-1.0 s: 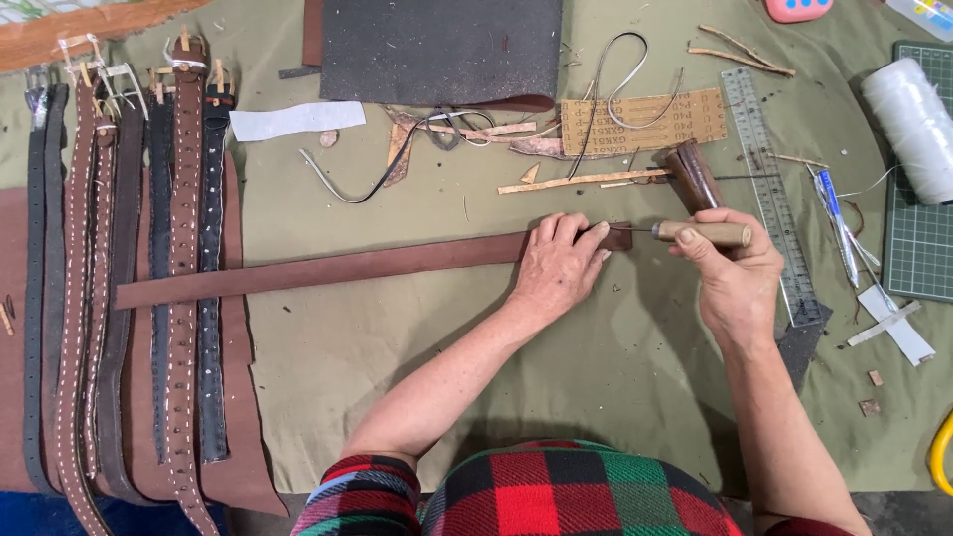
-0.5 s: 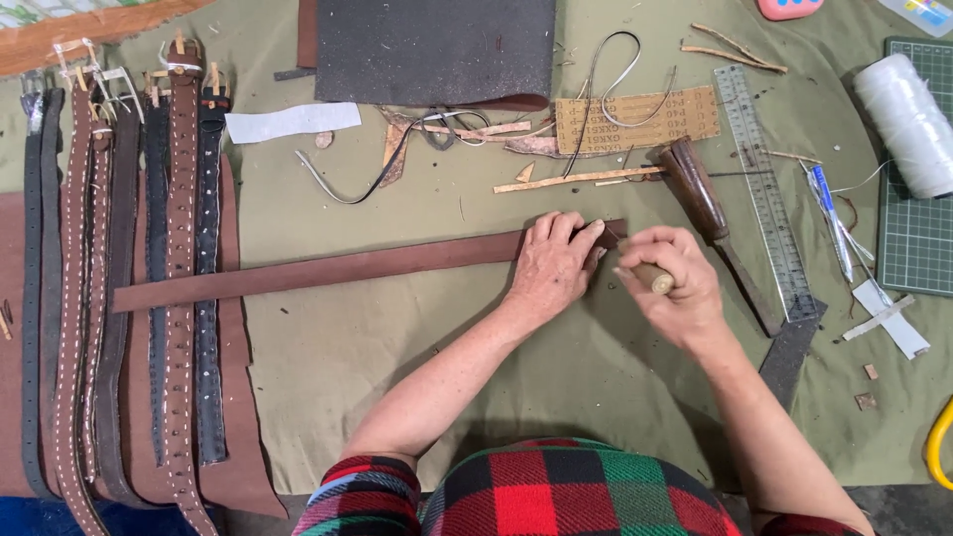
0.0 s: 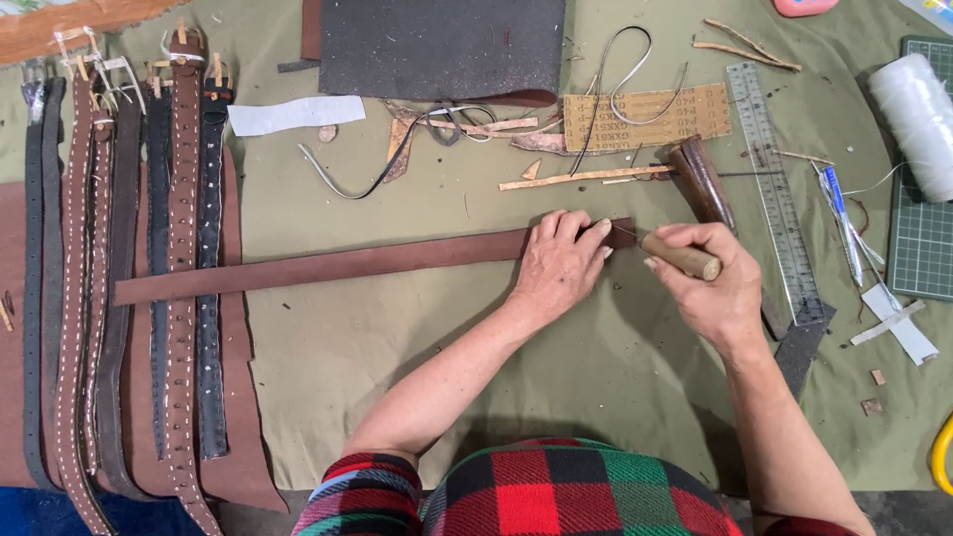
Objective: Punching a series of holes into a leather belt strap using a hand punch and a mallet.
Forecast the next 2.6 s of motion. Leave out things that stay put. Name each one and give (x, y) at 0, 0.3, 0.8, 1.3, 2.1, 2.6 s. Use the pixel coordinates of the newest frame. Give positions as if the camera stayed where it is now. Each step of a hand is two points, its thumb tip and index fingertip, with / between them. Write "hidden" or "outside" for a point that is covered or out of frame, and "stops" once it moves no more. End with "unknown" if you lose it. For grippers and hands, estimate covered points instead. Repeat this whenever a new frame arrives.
wooden-handled awl: (673, 253) (629, 300) (666, 256) (662, 259) (664, 266) (693, 242)
right hand: (646, 257)/(669, 243) (616, 302)/(605, 299) (625, 258)/(643, 237) (636, 262)/(648, 241) (624, 271)/(625, 259) (655, 239)/(668, 225)

